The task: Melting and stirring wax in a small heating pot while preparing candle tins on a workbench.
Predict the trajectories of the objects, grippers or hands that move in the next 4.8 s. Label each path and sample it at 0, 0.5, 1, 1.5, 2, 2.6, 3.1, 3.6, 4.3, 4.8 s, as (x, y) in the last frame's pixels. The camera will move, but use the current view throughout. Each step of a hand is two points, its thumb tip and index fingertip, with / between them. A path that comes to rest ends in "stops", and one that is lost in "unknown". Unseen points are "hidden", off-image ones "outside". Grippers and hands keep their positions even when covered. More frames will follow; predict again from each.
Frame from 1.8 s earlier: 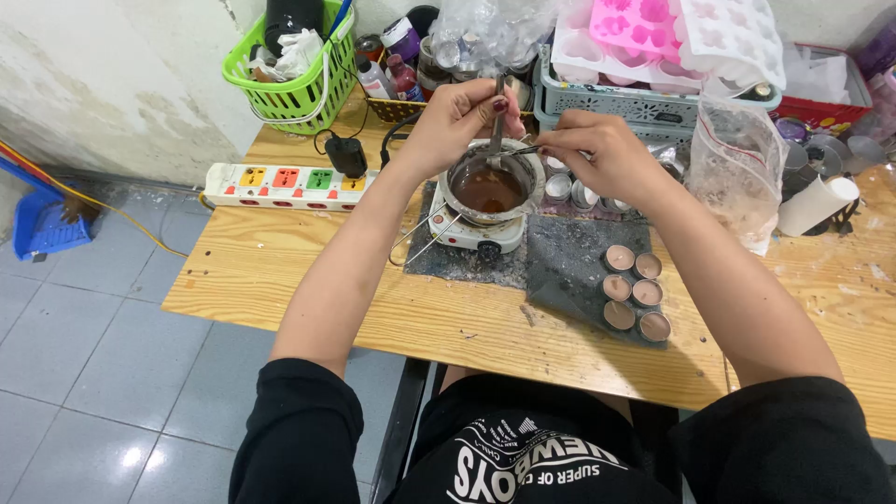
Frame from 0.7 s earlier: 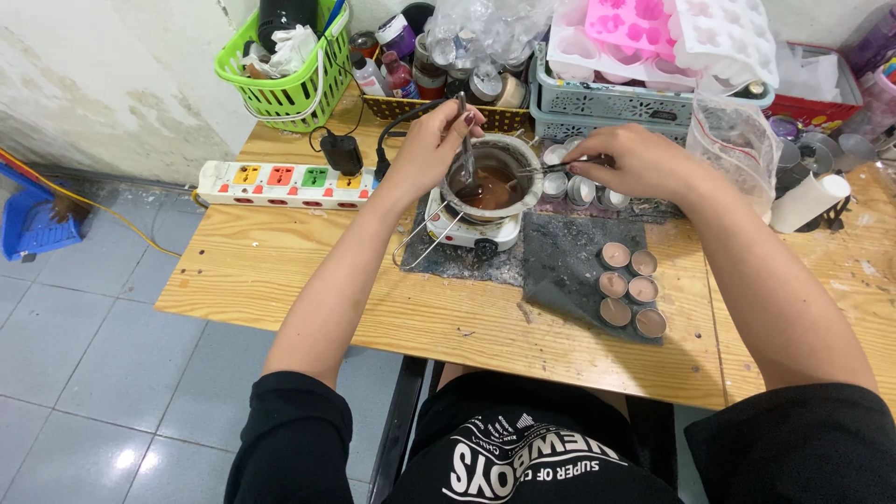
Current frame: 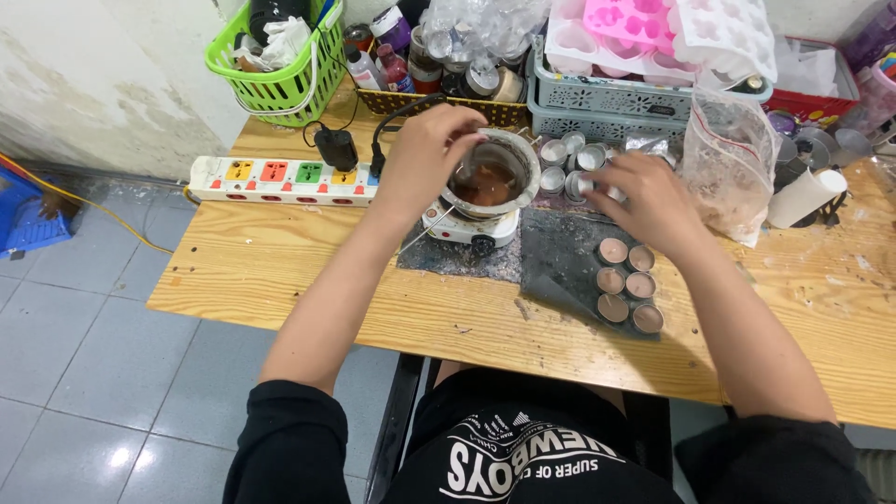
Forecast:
metal spoon: (465, 165) (507, 168) (456, 182) (460, 183) (477, 185) (458, 169) (474, 180) (481, 175) (455, 181) (481, 179)
metal tweezers: (599, 198) (635, 231) stops
left hand: (482, 136)/(480, 121) (454, 219)/(421, 180) (449, 235)/(428, 215) stops
right hand: (588, 198)/(588, 181) (519, 147)/(516, 150) (509, 158)/(503, 156) (519, 167)/(513, 168) (542, 164)/(534, 173) (554, 152)/(541, 156) (542, 164)/(539, 168) (554, 147)/(540, 156) (523, 186)/(514, 180) (543, 156)/(535, 160)

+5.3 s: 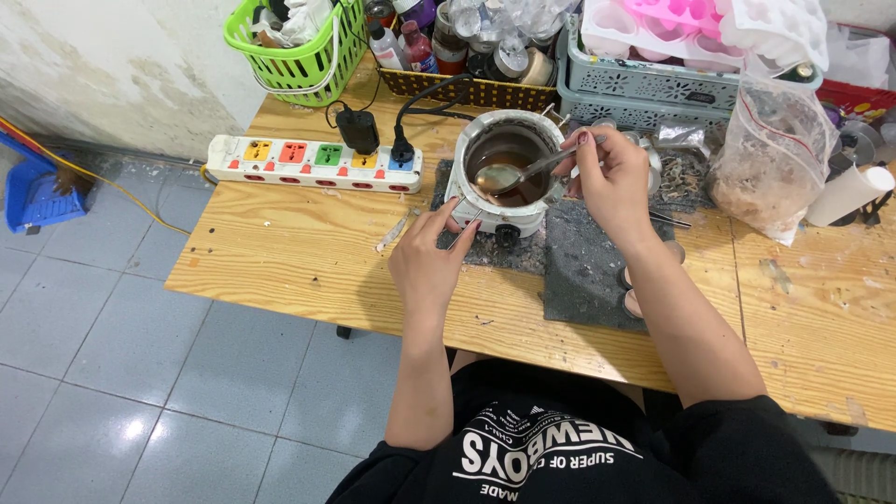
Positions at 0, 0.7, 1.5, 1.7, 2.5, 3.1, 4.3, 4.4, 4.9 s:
metal spoon: (535, 168) (532, 168) (540, 172) (549, 174) (559, 164) stops
metal tweezers: (666, 218) (666, 218) (666, 218) (666, 218) (578, 189) (519, 170) (707, 152) (741, 174) (722, 174)
right hand: (583, 136)/(567, 145) (590, 131)/(571, 146) (574, 146)/(559, 155) (585, 149)/(578, 147) (671, 214)/(675, 204) (551, 169)/(528, 159) (727, 172)/(724, 171) (752, 190)/(754, 193) (717, 179)/(718, 179)

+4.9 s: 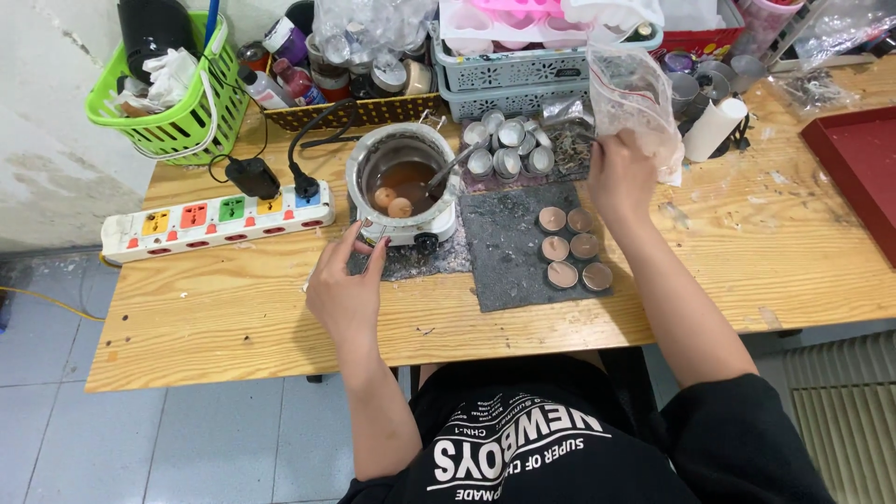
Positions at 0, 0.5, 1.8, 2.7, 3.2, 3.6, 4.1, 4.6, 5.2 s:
metal spoon: (452, 164) (452, 164) (440, 163) (437, 162) (428, 179) (436, 161) (450, 166) (426, 170) (433, 157)
metal tweezers: (594, 140) (603, 152) (489, 200) stops
right hand: (597, 144)/(598, 144) (604, 156)/(608, 156) (448, 150)/(434, 150) (457, 130)/(446, 138) (456, 143)/(446, 154) (453, 156)/(445, 156) (474, 129)/(460, 144) (452, 153)/(437, 155) (443, 130)/(441, 137)

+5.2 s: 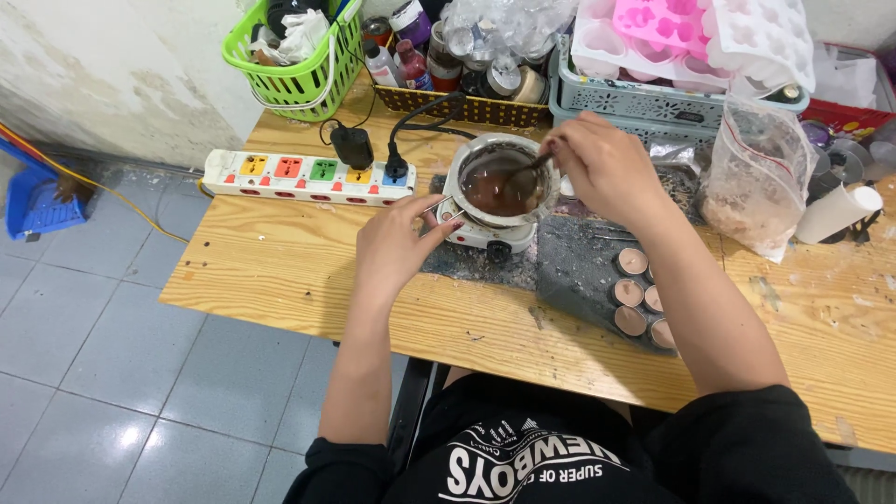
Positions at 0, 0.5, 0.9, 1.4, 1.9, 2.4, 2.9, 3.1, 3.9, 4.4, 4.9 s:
metal spoon: (531, 169) (522, 167) (523, 164) (529, 174) (546, 170) (526, 166) (516, 175) (531, 160) (562, 205) (556, 193) (551, 180)
small metal melting pot with wire handle: (503, 179) (507, 179) (509, 179) (512, 179) (511, 179) (509, 180) (509, 179) (507, 179) (518, 196) (514, 191) (512, 190)
left hand: (459, 227)/(439, 200) (457, 217)/(442, 194) (452, 216)/(444, 191) (450, 215)/(445, 190) (450, 214)/(444, 189) (447, 213)/(444, 188) (448, 218)/(444, 195) (453, 217)/(442, 201) (470, 247)/(456, 221) (468, 240)/(451, 216) (466, 240)/(451, 216)
right hand: (553, 147)/(549, 152) (541, 147)/(535, 144) (538, 146)/(536, 144) (541, 152)/(532, 160) (553, 139)/(552, 150) (536, 148)/(538, 144) (535, 151)/(532, 161) (542, 138)/(549, 141) (586, 186)/(580, 191) (604, 169)/(582, 180) (591, 177)/(578, 175)

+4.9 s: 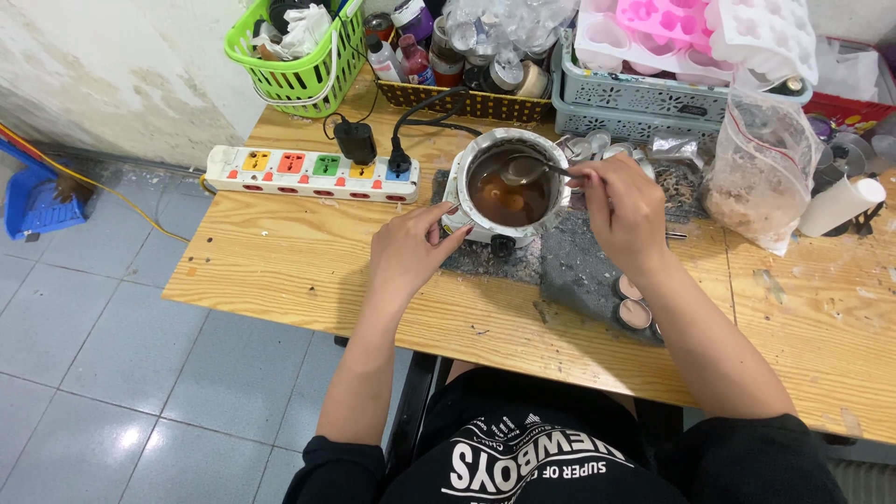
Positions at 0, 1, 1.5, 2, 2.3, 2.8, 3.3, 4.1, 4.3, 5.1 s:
metal spoon: (552, 169) (549, 174) (550, 186) (551, 183) (550, 188) (550, 186) (552, 190) (562, 198) (577, 199) (567, 199)
right hand: (592, 166)/(579, 164) (592, 162)/(579, 167) (590, 163)/(574, 172) (594, 164)/(580, 168) (588, 168)/(573, 174) (609, 152)/(586, 165) (609, 153)/(587, 169) (592, 172)/(573, 181) (621, 177)/(606, 173) (661, 220)/(664, 210)

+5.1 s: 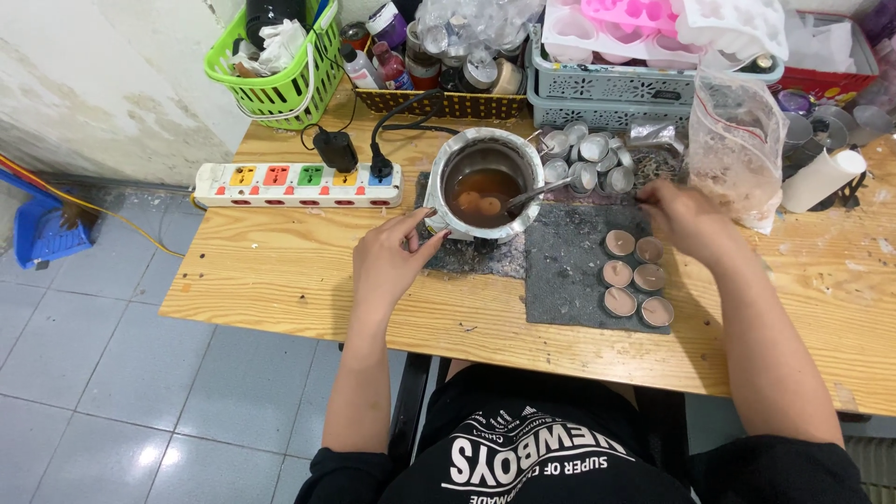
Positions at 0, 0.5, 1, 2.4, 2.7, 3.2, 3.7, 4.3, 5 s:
metal tweezers: hidden hidden (483, 185) (534, 157) (526, 161) (516, 161) (534, 147) (689, 199) (682, 184)
round tan wax piece: (470, 200) (470, 200) (468, 199) (506, 168) (497, 172) (481, 182) (484, 202) stops
round tan wax piece: (490, 206) (490, 206) (490, 206) (497, 186) (489, 187) (481, 188) (474, 189) stops
right hand: (641, 210)/(644, 200) (523, 201)/(511, 192) (508, 187)/(501, 180) (558, 157)/(556, 153) (546, 154)/(550, 154) (541, 161)/(539, 155) (549, 149)/(552, 147) (686, 197)/(687, 191) (679, 191)/(688, 193)

